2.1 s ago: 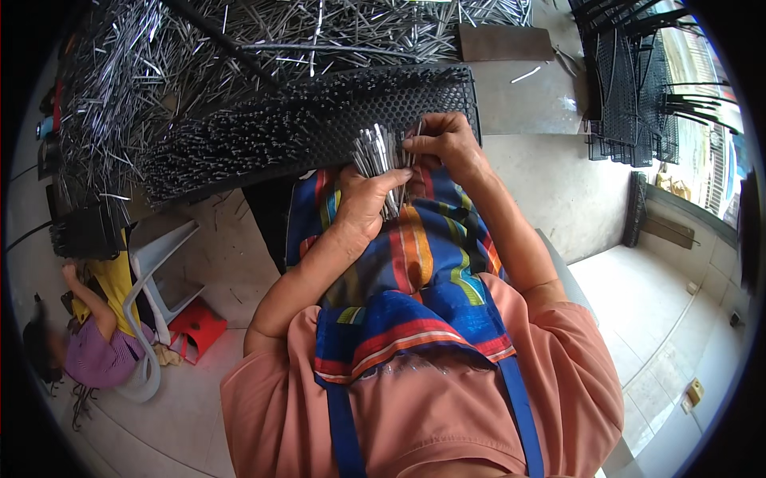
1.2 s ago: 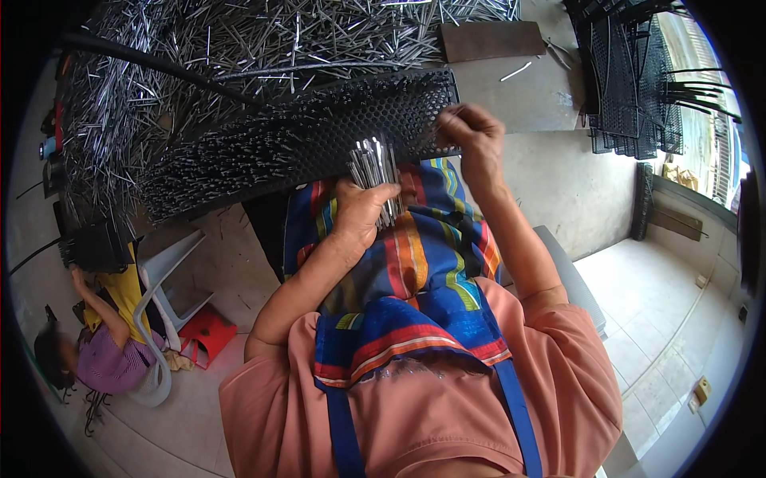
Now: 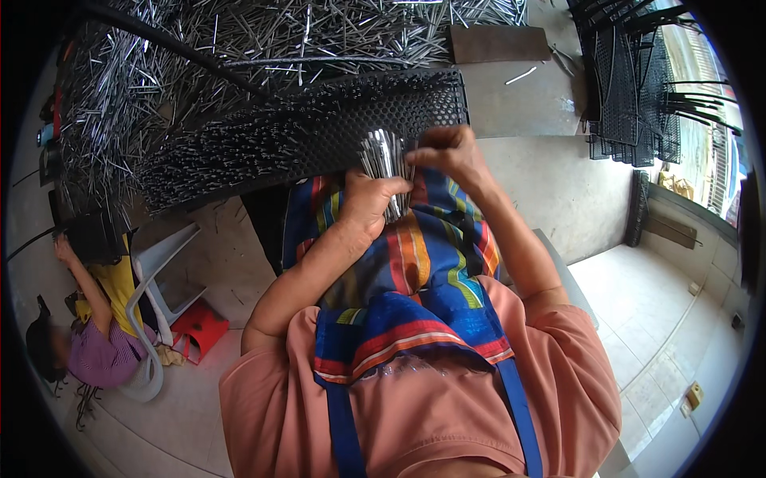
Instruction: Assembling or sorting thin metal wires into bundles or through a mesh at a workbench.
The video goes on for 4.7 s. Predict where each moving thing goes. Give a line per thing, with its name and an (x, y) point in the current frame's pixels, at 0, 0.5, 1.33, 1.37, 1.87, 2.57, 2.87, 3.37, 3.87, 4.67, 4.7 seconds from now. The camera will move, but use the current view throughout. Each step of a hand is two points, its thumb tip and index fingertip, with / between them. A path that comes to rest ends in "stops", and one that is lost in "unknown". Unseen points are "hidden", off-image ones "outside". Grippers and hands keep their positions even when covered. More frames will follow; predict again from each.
bundle of thin silver metal rods: (387, 167) (389, 174) (394, 164) (394, 165) (396, 165) (393, 167) (396, 167) (393, 166) (387, 168) (373, 177) (373, 179)
thin silver metal rod: (412, 170) (472, 99) (448, 78) (448, 79) hidden hidden hidden hidden hidden hidden hidden
thin silver metal rod: hidden hidden hidden hidden hidden hidden hidden hidden (421, 168) (425, 87) (425, 88)
left hand: (409, 183)/(405, 161) (411, 186)/(410, 173) (415, 177)/(416, 167) (416, 177)/(416, 166) (419, 178)/(419, 164) (417, 175)/(417, 167) (417, 178)/(419, 168) (416, 176)/(416, 168) (412, 174)/(411, 160) (397, 186)/(398, 174) (396, 189)/(399, 177)
right hand: (417, 150)/(422, 151) (468, 99)/(470, 96) (455, 83)/(455, 72) (455, 83)/(455, 72) (451, 101)/(449, 86) (482, 89)/(483, 87) (473, 90)/(474, 85) (463, 87)/(467, 81) (421, 144)/(427, 150) (424, 96)/(426, 89) (424, 97)/(425, 90)

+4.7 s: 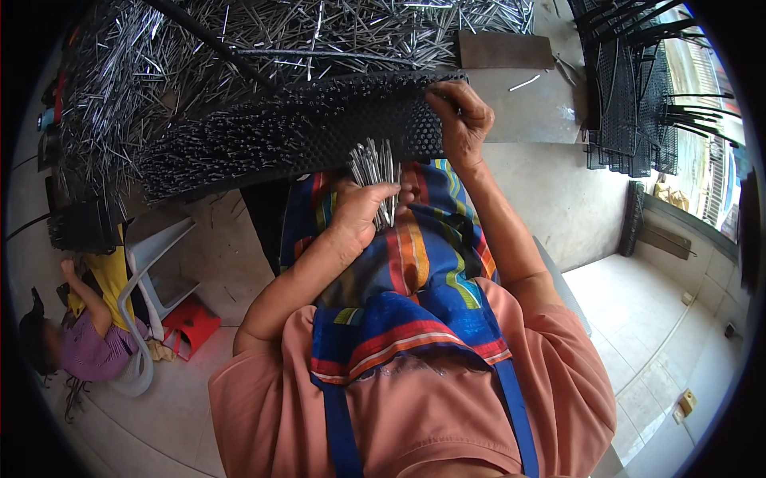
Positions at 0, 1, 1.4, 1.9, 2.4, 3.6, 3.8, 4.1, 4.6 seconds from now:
bundle of thin silver metal rods: (376, 177) (368, 172) (358, 189) (352, 180) (351, 177) (357, 178) (357, 177) (356, 174) (361, 191)
thin silver metal rod: hidden (394, 177) (388, 89) (367, 101) hidden hidden hidden hidden hidden
thin silver metal rod: hidden hidden hidden hidden hidden hidden hidden (371, 158) (422, 91)
left hand: (398, 188)/(401, 176) (393, 180)/(394, 165) (378, 196)/(378, 181) (372, 185)/(370, 166) (375, 184)/(373, 161) (377, 187)/(378, 172) (378, 184)/(379, 166) (382, 179)/(382, 160) (381, 198)/(381, 184)
right hand: (430, 98)/(431, 90) (390, 166)/(395, 169) (391, 97)/(392, 91) (375, 104)/(375, 96) (377, 137)/(382, 133) (391, 104)/(392, 95) (385, 104)/(388, 98) (383, 152)/(393, 150) (428, 94)/(429, 91)

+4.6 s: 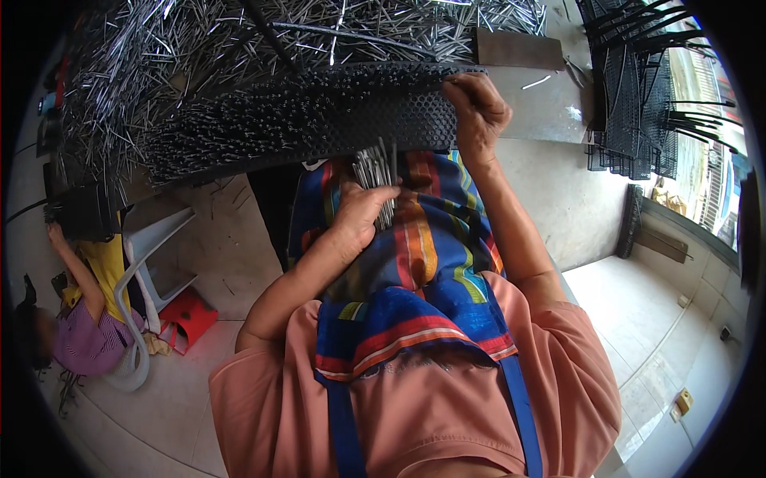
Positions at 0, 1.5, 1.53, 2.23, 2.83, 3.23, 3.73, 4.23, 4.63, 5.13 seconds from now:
bundle of thin silver metal rods: (378, 179) (372, 170) (372, 170) (357, 172) (365, 173) (364, 175) (368, 174) (366, 171) stops
thin silver metal rod: hidden hidden hidden hidden (384, 149) (388, 157) (388, 154) (384, 85) hidden hidden
thin silver metal rod: hidden hidden hidden hidden hidden hidden hidden (389, 147) (394, 146) (432, 91)
left hand: (398, 187)/(399, 173) (393, 179)/(394, 164) (393, 178)/(394, 163) (380, 179)/(381, 166) (385, 179)/(382, 162) (388, 179)/(382, 158) (391, 180)/(385, 159) (388, 178)/(387, 162) (391, 178)/(390, 158) (386, 172)/(386, 163)
right hand: (452, 85)/(454, 82) (421, 86)/(426, 79) (421, 86)/(426, 80) (408, 106)/(409, 103) (400, 93)/(401, 85) (391, 131)/(390, 123) (395, 134)/(387, 123) (389, 89)/(389, 81) (399, 115)/(404, 113) (430, 95)/(434, 92)

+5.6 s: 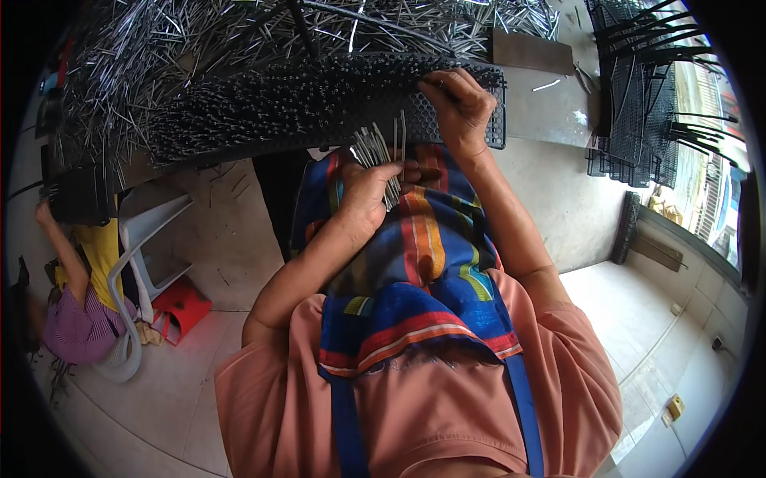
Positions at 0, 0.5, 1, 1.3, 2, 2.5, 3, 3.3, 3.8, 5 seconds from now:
bundle of thin silver metal rods: (378, 160) (373, 163) (361, 169) (365, 171) (368, 172) (368, 170) (364, 164) (366, 166) (363, 168) (373, 158)
left hand: (400, 165)/(403, 154) (399, 164)/(400, 152) (387, 168)/(384, 154) (385, 170)/(383, 152) (388, 173)/(390, 153) (388, 178)/(391, 155) (385, 168)/(385, 151) (386, 170)/(383, 149) (385, 174)/(383, 154) (396, 157)/(400, 141)
right hand: (427, 85)/(430, 79) (425, 98)/(430, 94) (400, 112)/(402, 112) (395, 87)/(394, 82) (413, 102)/(412, 93) (389, 95)/(387, 87) (373, 89)/(373, 79) (383, 97)/(375, 82) (368, 90)/(355, 83) (403, 127)/(406, 130)

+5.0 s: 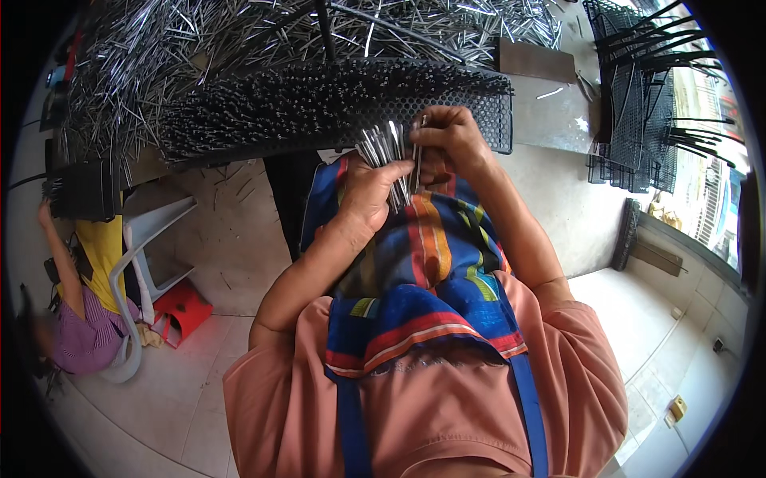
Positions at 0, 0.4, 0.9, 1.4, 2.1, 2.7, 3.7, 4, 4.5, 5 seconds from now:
bundle of thin silver metal rods: (387, 160) (377, 152) (387, 175) (385, 160) (392, 163) (393, 163) (401, 179) (401, 178) (397, 175) (387, 169)
thin silver metal rod: (419, 152) (451, 98) (408, 92) hidden hidden hidden hidden hidden hidden hidden
left hand: (410, 160)/(413, 145) (397, 147)/(397, 131) (403, 170)/(404, 167) (413, 160)/(403, 144) (409, 168)/(408, 149) (416, 163)/(414, 153) (416, 181)/(419, 167) (417, 193)/(422, 175) (416, 183)/(417, 168) (408, 175)/(408, 159)
right hand: (416, 131)/(419, 134) (448, 102)/(453, 97) (413, 96)/(415, 89) (406, 135)/(410, 131) (429, 92)/(435, 88) (427, 99)/(427, 90) (466, 95)/(469, 93) (459, 92)/(461, 89) (441, 99)/(442, 93) (441, 100)/(440, 86)

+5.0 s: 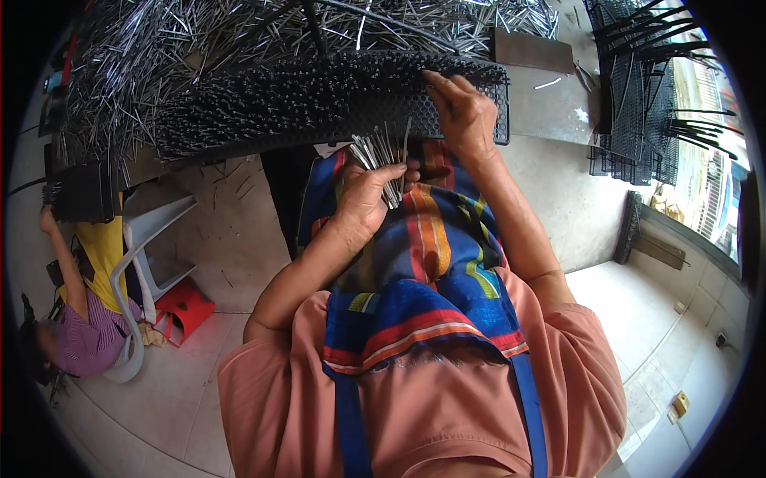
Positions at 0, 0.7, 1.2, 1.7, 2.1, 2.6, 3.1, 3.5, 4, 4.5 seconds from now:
bundle of thin silver metal rods: (382, 161) (370, 158) (377, 176) (369, 170) (365, 164) (366, 164) (367, 164) (376, 176) (372, 166) (373, 158)
thin silver metal rod: (406, 141) (398, 144) (416, 84) (384, 90) hidden hidden hidden hidden hidden hidden
thin silver metal rod: hidden hidden hidden hidden hidden (398, 162) (404, 159) (427, 91) (400, 85) hidden
left hand: (403, 167)/(403, 151) (396, 162)/(392, 146) (391, 181)/(394, 165) (390, 172)/(388, 152) (387, 165)/(386, 149) (392, 160)/(391, 144) (388, 157)/(391, 148) (392, 180)/(394, 169) (391, 171)/(392, 154) (399, 159)/(394, 143)
right hand: (435, 90)/(434, 76) (395, 121)/(398, 114) (416, 89)/(416, 87) (393, 93)/(393, 83) (394, 98)/(394, 90) (396, 130)/(400, 133) (397, 143)/(401, 144) (427, 94)/(427, 90) (405, 91)/(406, 82) (399, 128)/(407, 129)

